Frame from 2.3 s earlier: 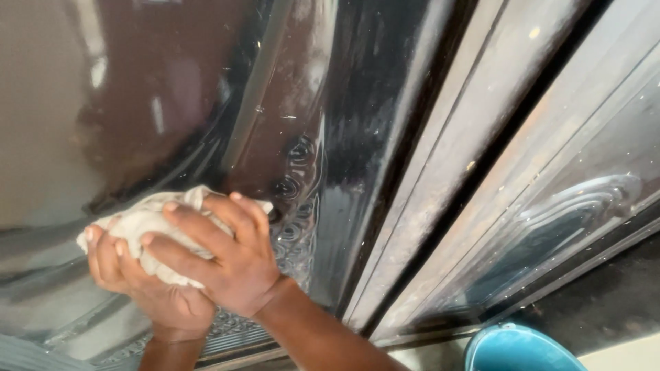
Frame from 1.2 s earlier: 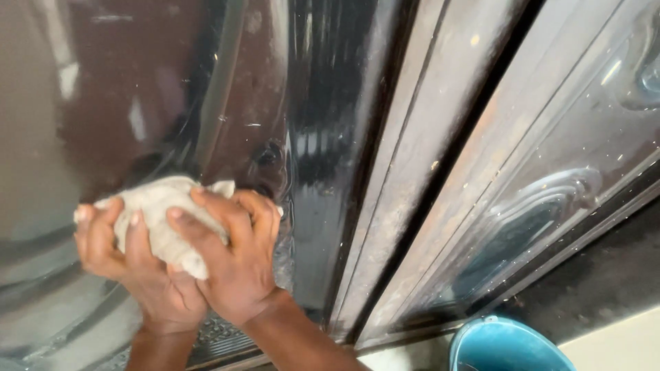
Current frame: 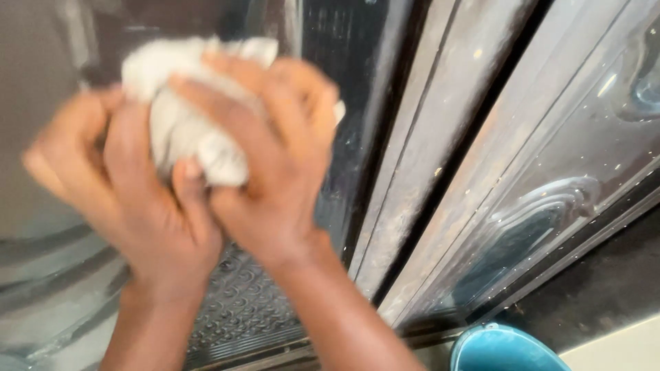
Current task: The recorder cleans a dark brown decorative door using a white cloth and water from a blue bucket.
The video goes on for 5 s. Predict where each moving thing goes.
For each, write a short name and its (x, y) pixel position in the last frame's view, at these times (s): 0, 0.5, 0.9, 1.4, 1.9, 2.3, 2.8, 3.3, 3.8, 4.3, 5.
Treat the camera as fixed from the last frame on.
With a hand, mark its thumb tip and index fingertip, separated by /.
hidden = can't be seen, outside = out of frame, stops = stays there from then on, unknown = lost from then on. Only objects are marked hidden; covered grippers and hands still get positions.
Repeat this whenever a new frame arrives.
white cloth: (196, 103) (223, 206) (213, 204) (224, 131) (214, 236) (185, 101) (207, 201) (173, 173) (202, 171) (196, 246) (200, 191)
left hand: (182, 171)/(150, 112) (229, 248)/(199, 214) (228, 237)/(183, 205) (242, 167)/(222, 139) (225, 252)/(207, 240) (172, 149)/(170, 85) (242, 233)/(188, 213) (206, 213)/(135, 188) (219, 222)/(179, 180) (219, 284)/(172, 245) (231, 222)/(188, 206)
right hand: (183, 146)/(189, 100) (215, 244)/(225, 209) (197, 238)/(204, 195) (229, 163)/(239, 132) (210, 260)/(211, 238) (213, 137)/(200, 85) (198, 235)/(199, 214) (169, 219)/(155, 187) (193, 211)/(197, 173) (193, 274)/(183, 247) (191, 231)/(199, 198)

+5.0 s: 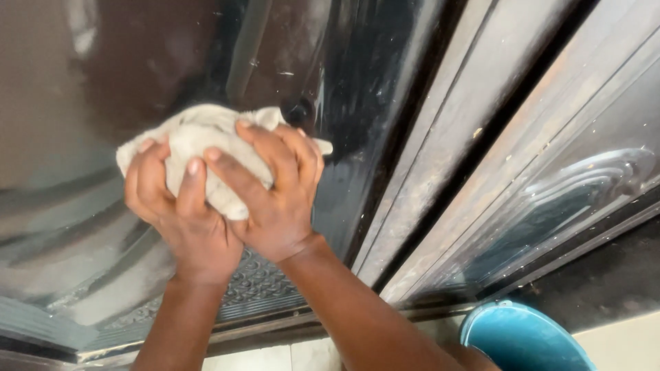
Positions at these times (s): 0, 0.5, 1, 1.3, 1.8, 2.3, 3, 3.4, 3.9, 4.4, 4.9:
white cloth: (211, 149) (196, 168) (205, 127) (208, 208) (163, 45) (191, 198) (153, 47) (180, 189) (104, 115) (137, 151) (112, 199)
left hand: (244, 185)/(199, 165) (203, 198)/(172, 161) (234, 167)/(189, 136) (227, 232)/(194, 217) (172, 109)/(99, 25) (226, 233)/(170, 212) (182, 102)/(105, 23) (218, 212)/(162, 196) (148, 163)/(65, 117) (182, 168)/(115, 165) (152, 218)/(76, 199)
right hand: (202, 192)/(210, 156) (208, 197)/(193, 159) (198, 162)/(204, 120) (205, 235)/(203, 211) (181, 95)/(163, 33) (180, 235)/(176, 209) (180, 100)/(166, 15) (179, 224)/(173, 181) (115, 163)/(106, 93) (139, 182)/(134, 129) (113, 228)/(92, 185)

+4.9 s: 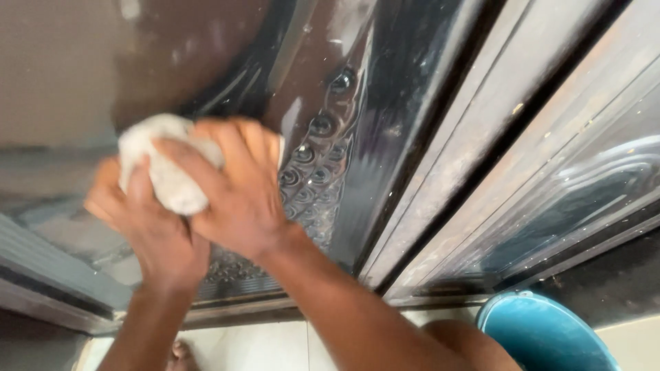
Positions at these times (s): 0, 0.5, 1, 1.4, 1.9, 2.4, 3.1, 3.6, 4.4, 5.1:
white cloth: (170, 160) (142, 84) (129, 183) (75, 22) (132, 194) (146, 15) (201, 151) (275, 69) (296, 18) (257, 127)
left hand: (201, 182)/(140, 157) (159, 117)/(118, 69) (161, 193)/(103, 171) (47, 77)/(23, 10) (169, 197)/(118, 189) (125, 56)/(98, 25) (242, 164)/(169, 144) (294, 105)/(261, 50) (299, 62)/outside (282, 145)/(244, 108)
right hand: (170, 186)/(157, 144) (165, 124)/(143, 72) (140, 211)/(96, 178) (120, 80)/outside (163, 215)/(121, 184) (191, 42)/(178, 1) (216, 172)/(187, 141) (278, 95)/(286, 51) (323, 46)/outside (264, 153)/(264, 114)

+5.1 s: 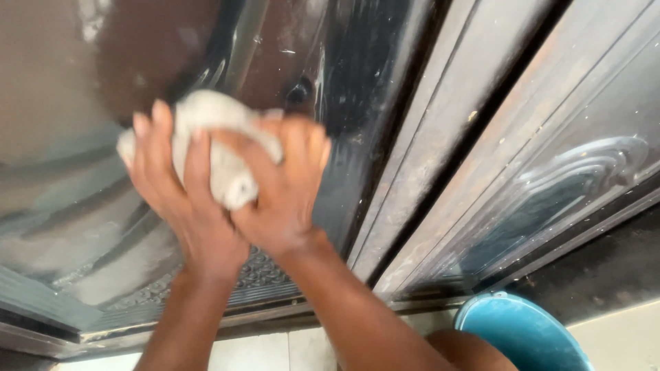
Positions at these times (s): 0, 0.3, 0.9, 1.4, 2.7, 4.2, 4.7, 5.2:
white cloth: (217, 144) (261, 47) (225, 190) (241, 92) hidden outside (165, 154) (129, 131)
left hand: (245, 161)/(201, 126) (269, 70)/(248, 17) (248, 198)/(226, 168) (261, 110)/(233, 69) (159, 39)/outside (84, 37)/outside (196, 189)/(128, 143) (168, 135)/(97, 100)
right hand: (226, 170)/(223, 131) (266, 59)/(283, 17) (234, 205)/(235, 173) (233, 113)/(250, 77) (137, 13)/(183, 36) (196, 7)/outside (207, 190)/(155, 169) (153, 161)/(128, 131)

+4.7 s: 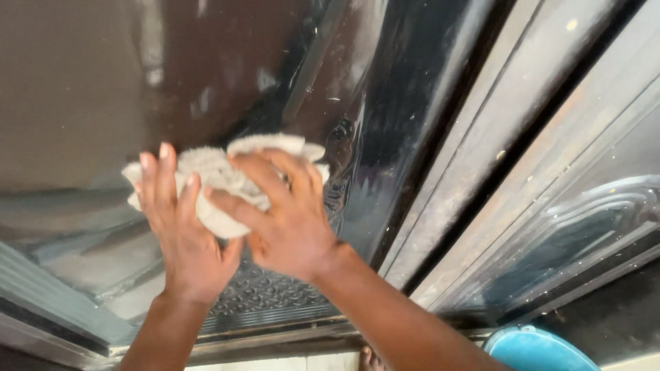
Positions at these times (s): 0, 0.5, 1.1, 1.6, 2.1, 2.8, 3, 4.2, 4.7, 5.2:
white cloth: (222, 180) (202, 162) (248, 89) (237, 186) (265, 55) (243, 209) (236, 187) (233, 113) (264, 176) (258, 101)
left hand: (244, 211)/(195, 171) (229, 164)/(180, 137) (247, 108)/(222, 69) (220, 198)/(203, 165) (234, 94)/(246, 2) (226, 230)/(232, 190) (223, 209)/(222, 168) (220, 135)/(206, 70) (262, 187)/(256, 144) (256, 110)/(235, 62)
right hand: (254, 213)/(215, 194) (219, 188)/(207, 164) (240, 110)/(240, 72) (223, 206)/(214, 182) (261, 49)/outside (256, 223)/(243, 198) (233, 199)/(231, 168) (214, 129)/(242, 57) (269, 186)/(266, 149) (236, 124)/(254, 60)

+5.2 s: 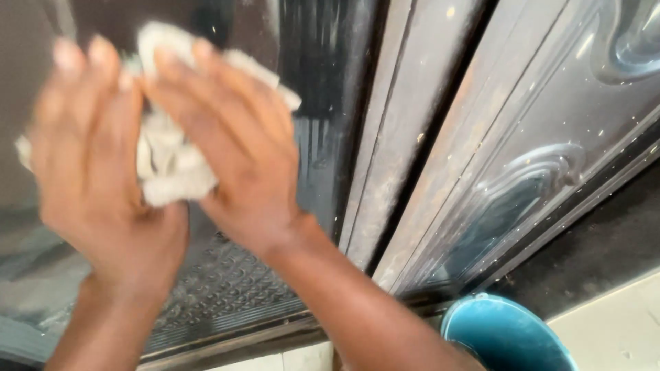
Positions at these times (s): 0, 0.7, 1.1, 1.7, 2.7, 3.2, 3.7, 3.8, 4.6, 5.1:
white cloth: (165, 118) (220, 157) (227, 216) (227, 232) (136, 108) (164, 185) (76, 139) (88, 116) (174, 232) (163, 86)
left hand: (166, 127)/(131, 82) (227, 161)/(213, 134) (222, 238)/(232, 207) (231, 241)/(227, 224) (134, 137)/(110, 85) (161, 199)/(157, 173) (83, 150)/(38, 98) (99, 143)/(66, 84) (161, 254)/(155, 218) (142, 128)/(128, 54)
right hand: (146, 143)/(152, 79) (227, 162)/(232, 135) (247, 221)/(239, 210) (245, 238)/(237, 232) (160, 110)/(151, 71) (172, 201)/(162, 185) (97, 150)/(80, 110) (106, 117)/(93, 69) (179, 247)/(162, 232) (182, 79)/(188, 36)

